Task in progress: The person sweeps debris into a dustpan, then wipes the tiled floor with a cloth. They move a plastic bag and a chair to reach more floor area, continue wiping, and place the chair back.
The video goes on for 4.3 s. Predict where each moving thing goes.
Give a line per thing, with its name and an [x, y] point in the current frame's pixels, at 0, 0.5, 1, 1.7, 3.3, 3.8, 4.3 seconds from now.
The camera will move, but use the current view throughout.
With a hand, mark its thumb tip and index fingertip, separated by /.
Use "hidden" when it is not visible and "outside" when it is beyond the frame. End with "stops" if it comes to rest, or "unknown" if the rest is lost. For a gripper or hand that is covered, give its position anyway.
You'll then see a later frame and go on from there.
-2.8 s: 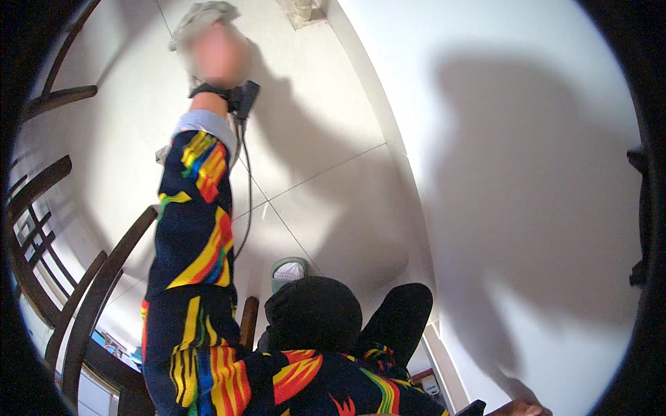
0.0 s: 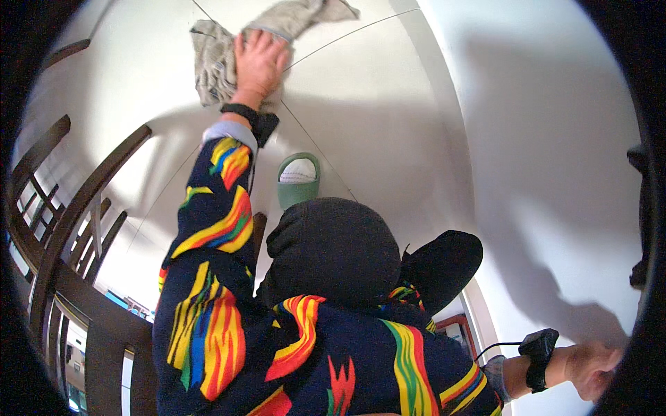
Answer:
grey cleaning cloth: [245, 54] [159, 75] [266, 95] [212, 61] [224, 43] [311, 71] [368, 151]
left hand: [282, 50]/[280, 41] [213, 46]/[197, 35] [338, 80]/[341, 70] [201, 24]/[199, 10] outside [394, 108]/[414, 94] [395, 236]/[398, 230]

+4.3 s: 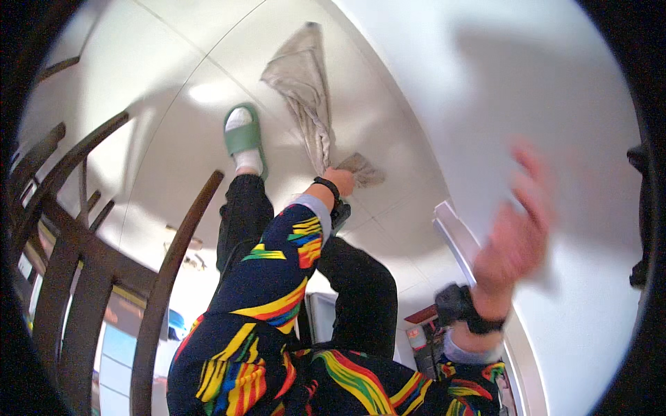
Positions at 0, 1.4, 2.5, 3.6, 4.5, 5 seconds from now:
grey cleaning cloth: [310, 104] [373, 146] [291, 131] [257, 138] [319, 60] [430, 194]
left hand: [351, 179]/[355, 175] [261, 273]/[262, 247] [261, 273]/[267, 254] [261, 257]/[266, 239] [272, 253]/[276, 237] [286, 265]/[291, 243]
right hand: [516, 230]/[522, 196] [348, 138]/[370, 139] [312, 157]/[303, 155] [278, 164]/[271, 155] [347, 69]/[346, 53] [414, 215]/[418, 209]

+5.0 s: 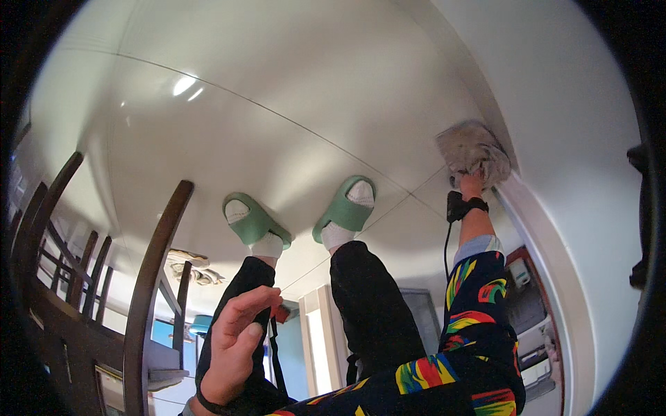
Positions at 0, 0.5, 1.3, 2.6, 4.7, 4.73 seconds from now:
grey cleaning cloth: [473, 152] [432, 187] [250, 169] [484, 150] [380, 75] [367, 71]
left hand: [261, 328]/[266, 292] [276, 321]/[285, 291] [282, 318]/[293, 300] [309, 304]/[312, 281] [284, 345]/[294, 314] [282, 346]/[294, 315]
right hand: [459, 181]/[462, 172] [439, 179]/[443, 177] [267, 185]/[258, 175] [463, 140]/[473, 139] [326, 86]/[333, 75] [311, 94]/[313, 83]

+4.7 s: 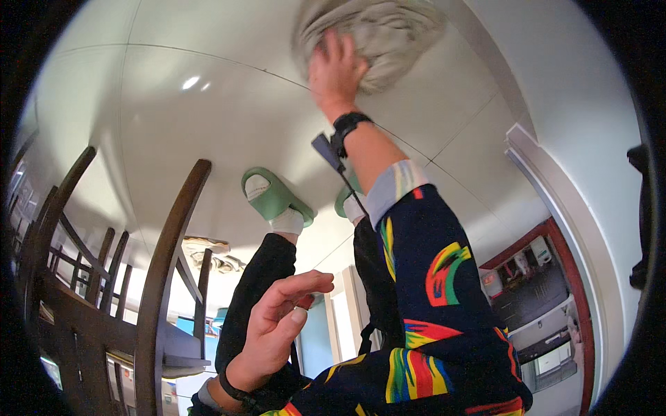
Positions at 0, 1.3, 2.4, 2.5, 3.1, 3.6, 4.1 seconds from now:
grey cleaning cloth: [373, 40] [442, 145] [421, 153] stops
dark wooden chair with patterned cushion: [109, 333] [109, 333] [111, 331] [104, 332] [69, 339] hidden hidden
left hand: [307, 311]/[319, 276] outside/[200, 409] unknown
right hand: [320, 65]/[322, 55] [468, 246]/[467, 218] unknown

